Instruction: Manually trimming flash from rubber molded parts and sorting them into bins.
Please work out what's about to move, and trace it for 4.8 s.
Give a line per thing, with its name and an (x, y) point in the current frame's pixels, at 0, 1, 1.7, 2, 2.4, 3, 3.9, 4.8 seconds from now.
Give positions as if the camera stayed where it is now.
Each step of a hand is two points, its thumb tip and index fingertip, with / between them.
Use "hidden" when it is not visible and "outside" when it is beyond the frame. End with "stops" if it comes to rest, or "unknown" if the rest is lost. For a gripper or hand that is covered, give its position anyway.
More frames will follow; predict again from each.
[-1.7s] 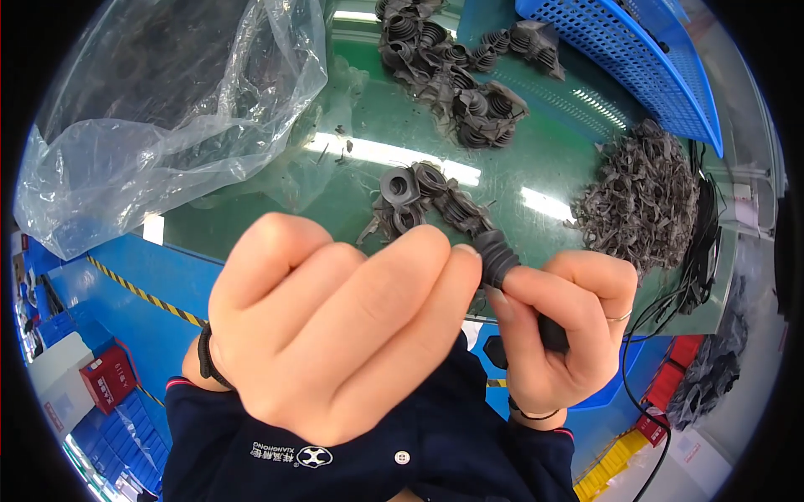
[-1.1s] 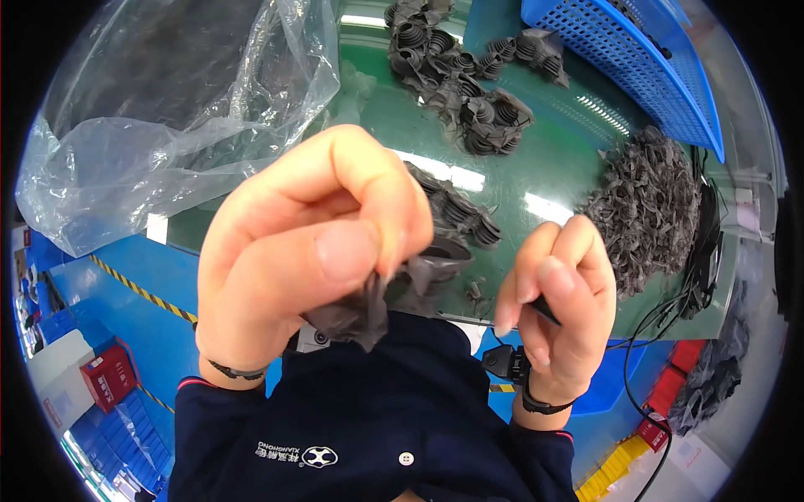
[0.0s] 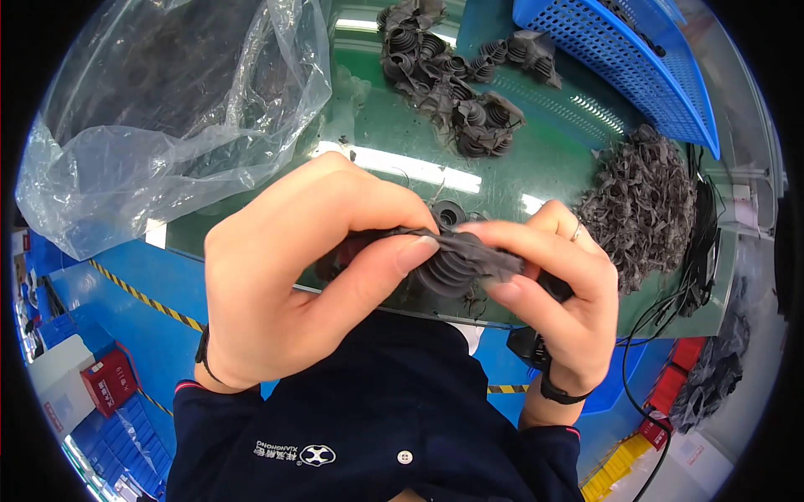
strip of black rubber parts joined by flash: (440, 257) (409, 257) (423, 241) (441, 236) (441, 219) (447, 218) (421, 226) (446, 227)
handful of black rubber bellows: (553, 286) (550, 282) (546, 305) (542, 316) (557, 315) (546, 325) (572, 319) (533, 301)
black ribbed rubber bellows: (448, 270) (461, 273) (471, 269) (479, 263) (478, 275) (477, 294) (530, 294) hidden
left hand: (401, 245)/(404, 223) (424, 285)/(419, 259) (380, 215)/(391, 184) (415, 275)/(461, 217) (445, 266)/(454, 244) (434, 265)/(430, 220) (394, 224)/(390, 214) (401, 270)/(416, 247)
right hand: (480, 293)/(475, 223) (470, 272)/(491, 230) (472, 304)/(495, 231) (481, 289)/(511, 234) (489, 291)/(531, 253) (471, 304)/(494, 283) (514, 323)/(542, 300) (460, 299)/(480, 245)

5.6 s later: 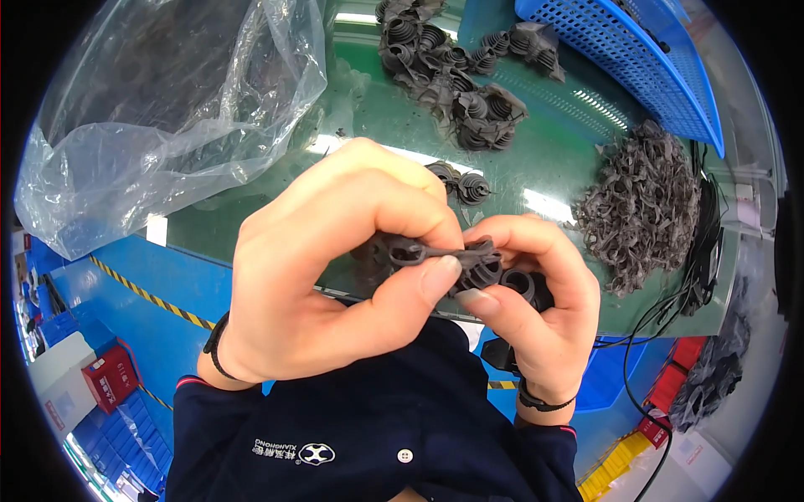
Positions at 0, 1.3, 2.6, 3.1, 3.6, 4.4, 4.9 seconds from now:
strip of black rubber parts joined by flash: (440, 254) (427, 245) (442, 250) (434, 256) (442, 250) (397, 261) (450, 232)
handful of black rubber bellows: (529, 290) hidden (558, 313) (543, 298) (530, 315) (536, 317) (547, 311)
black ribbed rubber bellows: (477, 271) (504, 301) hidden hidden hidden hidden hidden
black ribbed rubber bellows: hidden hidden (455, 262) (467, 277) (448, 297) (463, 310) (483, 280)
left hand: (444, 291)/(424, 247) (431, 285)/(441, 142) (424, 263)/(412, 256) (449, 304)/(432, 246) (391, 232)/(391, 221) (430, 341)/(428, 154) (423, 317)/(440, 282)
right hand: (459, 310)/(472, 239) (511, 327)/(497, 182) (569, 301)/(570, 287) (465, 311)/(475, 245) (456, 306)/(470, 274) (460, 346)/(496, 220) (469, 315)/(537, 184)

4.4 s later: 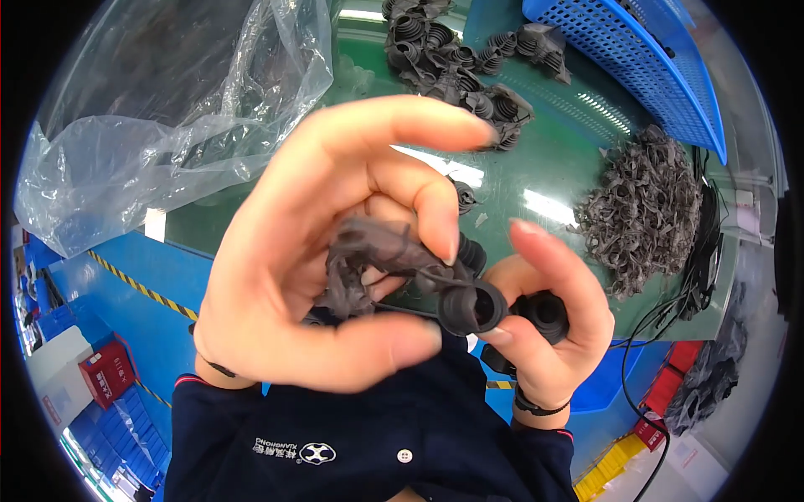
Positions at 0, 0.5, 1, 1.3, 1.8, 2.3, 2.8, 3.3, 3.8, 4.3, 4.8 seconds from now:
strip of black rubber parts joined by flash: (408, 257) (460, 231) (459, 258) (426, 274) (463, 208) (440, 225) (425, 266) (436, 306) (440, 271) (473, 201) (476, 206)
handful of black rubber bellows: (541, 316) (552, 310) (544, 315) (555, 306) (535, 327) (525, 352) (550, 317) (525, 278) (509, 302) (517, 282) (524, 261)
black ribbed rubber bellows: (472, 307) (491, 278) (477, 313) (501, 306) (494, 244) (473, 274) hidden hidden hidden hidden hidden
left hand: (444, 336)/(442, 153) (431, 314)/(450, 280) (431, 209)/(425, 153) (457, 332)/(469, 265) (432, 267)/(440, 242) (343, 177)/(361, 166) (422, 232)/(413, 216) (454, 279)/(462, 266) (436, 241)/(478, 233) (432, 239)/(413, 186) (399, 205)/(421, 189)
right hand: (466, 343)/(505, 220) (476, 313)/(547, 186) (474, 347)/(524, 194) (501, 324)/(539, 179) (485, 279)/(508, 260) (480, 302)/(499, 299) (563, 307)/(560, 288) (462, 308)/(450, 261) (467, 268)/(446, 235) (466, 250)/(515, 219) (477, 251)/(506, 191)

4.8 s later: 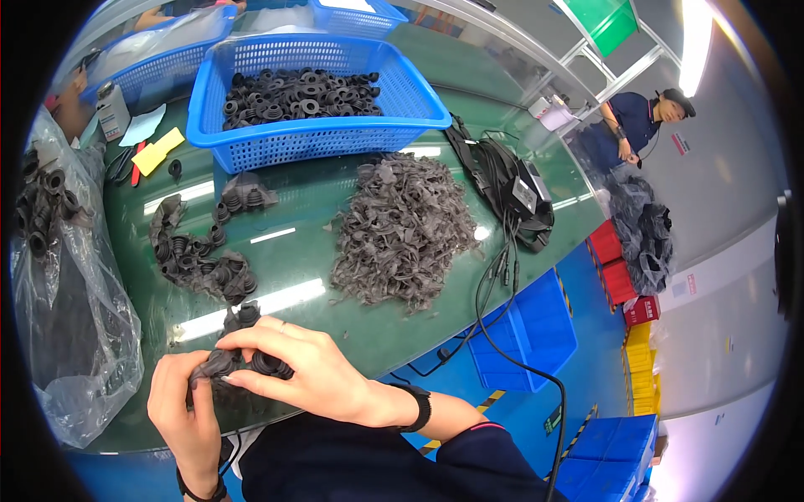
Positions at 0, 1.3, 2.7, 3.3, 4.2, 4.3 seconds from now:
handful of black rubber bellows: (271, 365) hidden (261, 372) stops

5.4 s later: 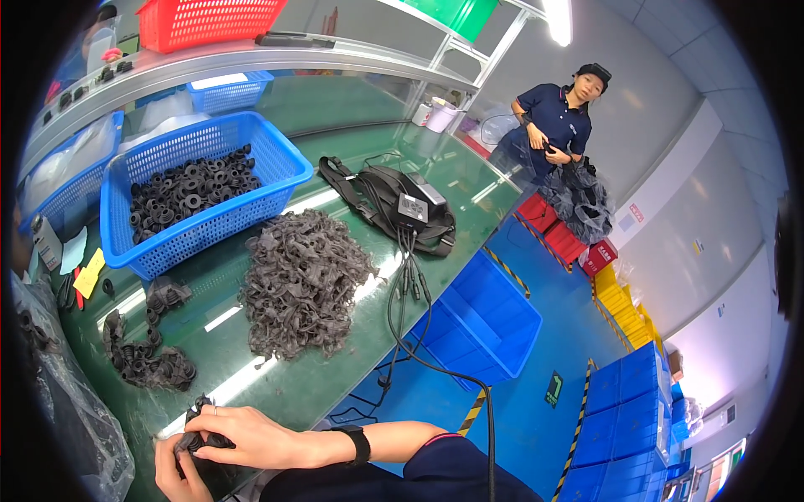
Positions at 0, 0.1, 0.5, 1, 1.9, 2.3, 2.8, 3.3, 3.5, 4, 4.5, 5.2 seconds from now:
strip of black rubber parts joined by flash: (192, 433) (191, 433) (194, 434) (193, 435) (192, 438) (199, 435) (207, 441) (206, 444) (207, 441) (204, 440) (202, 438) (210, 448)
handful of black rubber bellows: (218, 441) (218, 441) (220, 441) (222, 442) (220, 446) (235, 436) (180, 404) (680, 402) (670, 487) outside (682, 488) outside

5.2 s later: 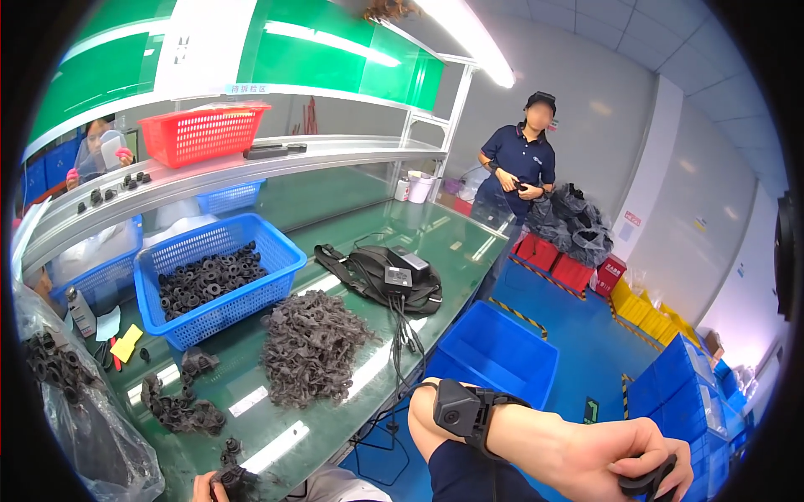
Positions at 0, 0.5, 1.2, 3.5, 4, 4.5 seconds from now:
strip of black rubber parts joined by flash: (234, 474) (231, 475) (229, 476) (225, 481) (218, 485) (233, 470)
handful of black rubber bellows: (648, 479) (384, 450) (285, 478) (256, 471) (253, 477) hidden
right hand: outside/(684, 494) (421, 436)/(458, 334) (258, 484)/(243, 418) (232, 473)/(218, 422) (227, 477)/(209, 427) outside

